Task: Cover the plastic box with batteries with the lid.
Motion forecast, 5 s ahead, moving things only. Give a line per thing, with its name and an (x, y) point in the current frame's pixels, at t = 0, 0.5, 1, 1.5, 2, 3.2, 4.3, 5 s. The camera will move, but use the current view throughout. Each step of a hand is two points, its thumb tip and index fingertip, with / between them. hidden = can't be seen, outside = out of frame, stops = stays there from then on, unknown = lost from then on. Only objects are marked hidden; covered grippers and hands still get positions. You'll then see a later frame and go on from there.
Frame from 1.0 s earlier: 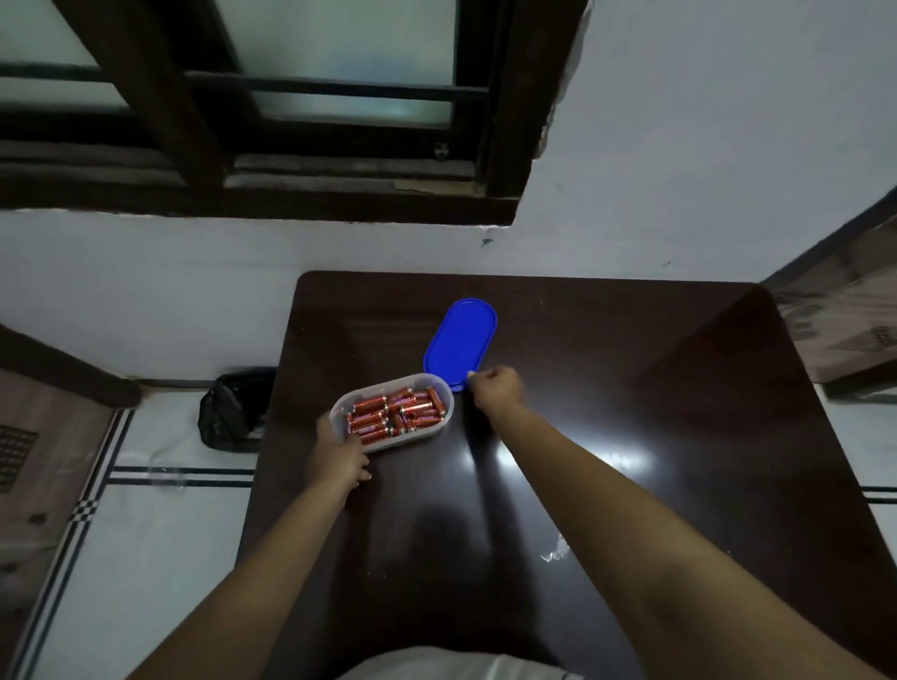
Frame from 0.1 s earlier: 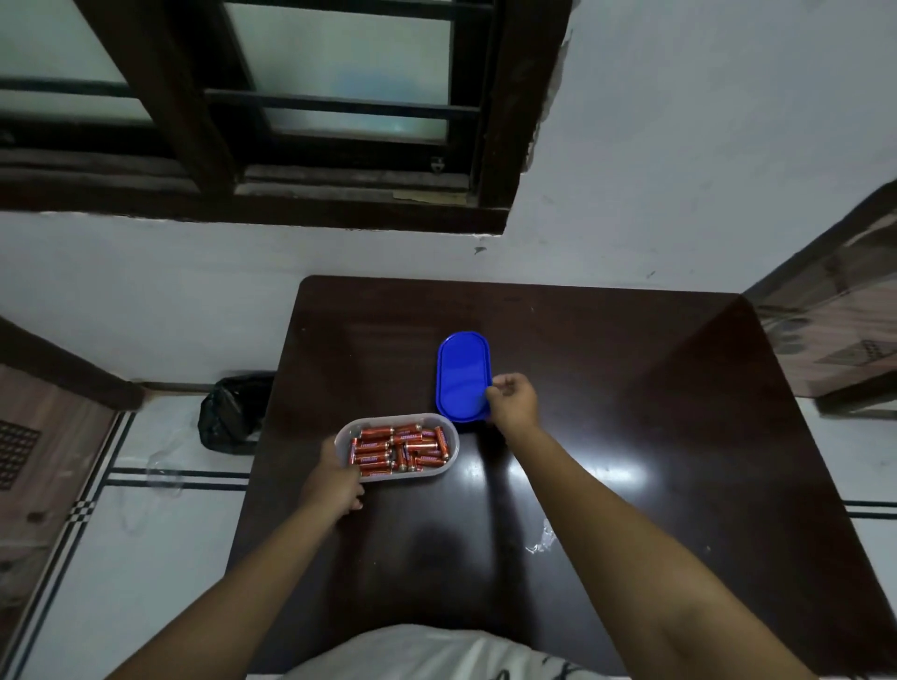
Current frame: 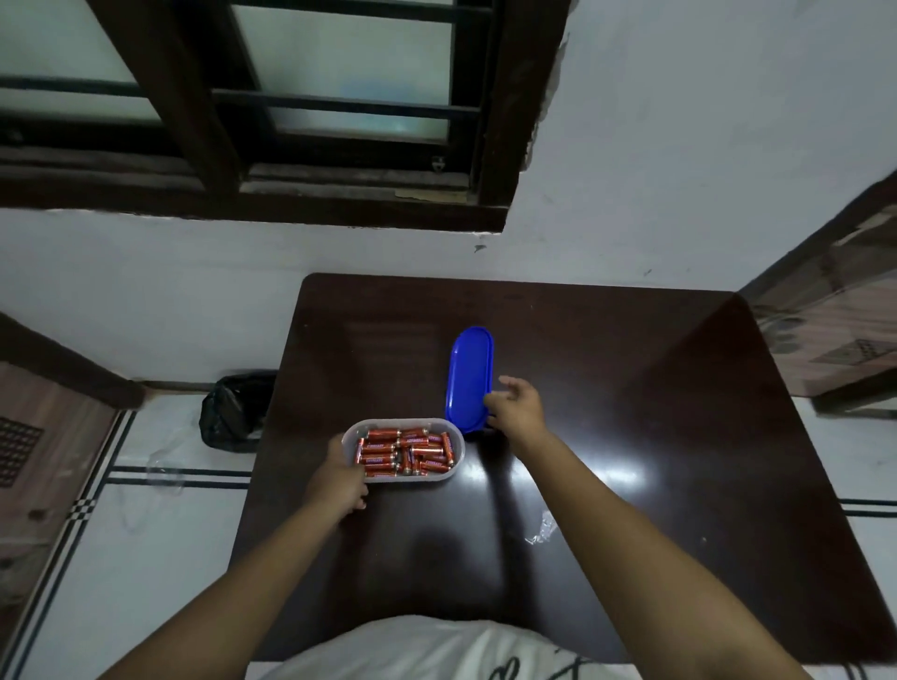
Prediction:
blue oval lid: (469, 379) (440, 464) (414, 481) (404, 479) (413, 480) (427, 496) (404, 482) (391, 480)
clear plastic box with batteries: (404, 450) (400, 489) hidden hidden hidden hidden hidden hidden
left hand: (355, 470)/(355, 438) (367, 494)/(372, 456) (367, 471)/(361, 459) (364, 479)/(358, 470) (364, 477)/(350, 478) (387, 512)/(379, 508) (367, 465)/(354, 474) (362, 516)/(348, 513)
right hand: (486, 402)/(494, 384) (479, 517)/(465, 497) (457, 525)/(437, 508) (405, 483)/(430, 444) (471, 426)/(471, 471) (496, 457)/(481, 482) (459, 447)/(456, 481) (430, 422)/(448, 433)

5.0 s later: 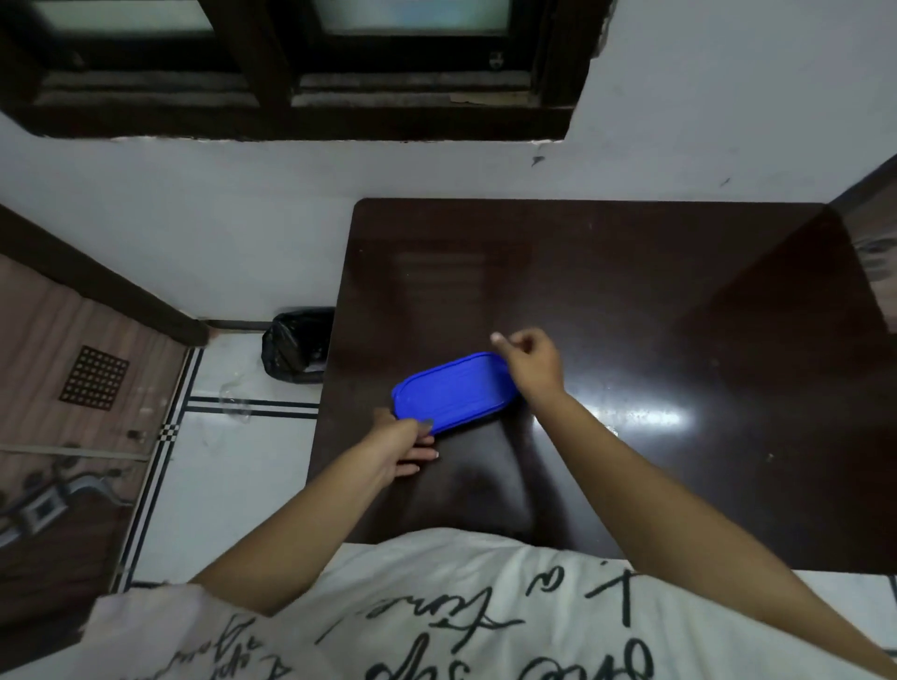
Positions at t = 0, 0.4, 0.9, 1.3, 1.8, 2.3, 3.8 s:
blue oval lid: (454, 391) (453, 392) (457, 386) (458, 383) (462, 380) (461, 381) (458, 263)
left hand: (429, 423)/(414, 421) (432, 424)/(418, 410) (423, 408)/(421, 410) (452, 402)/(432, 408) (453, 397)/(423, 403) (417, 393)/(412, 399) (446, 350)/(449, 284)
right hand: (492, 337)/(509, 348) (488, 392)/(505, 407) (489, 395)/(494, 405) (488, 399)/(489, 406) (492, 395)/(501, 406) (508, 394)/(514, 403) (484, 315)/(476, 294)

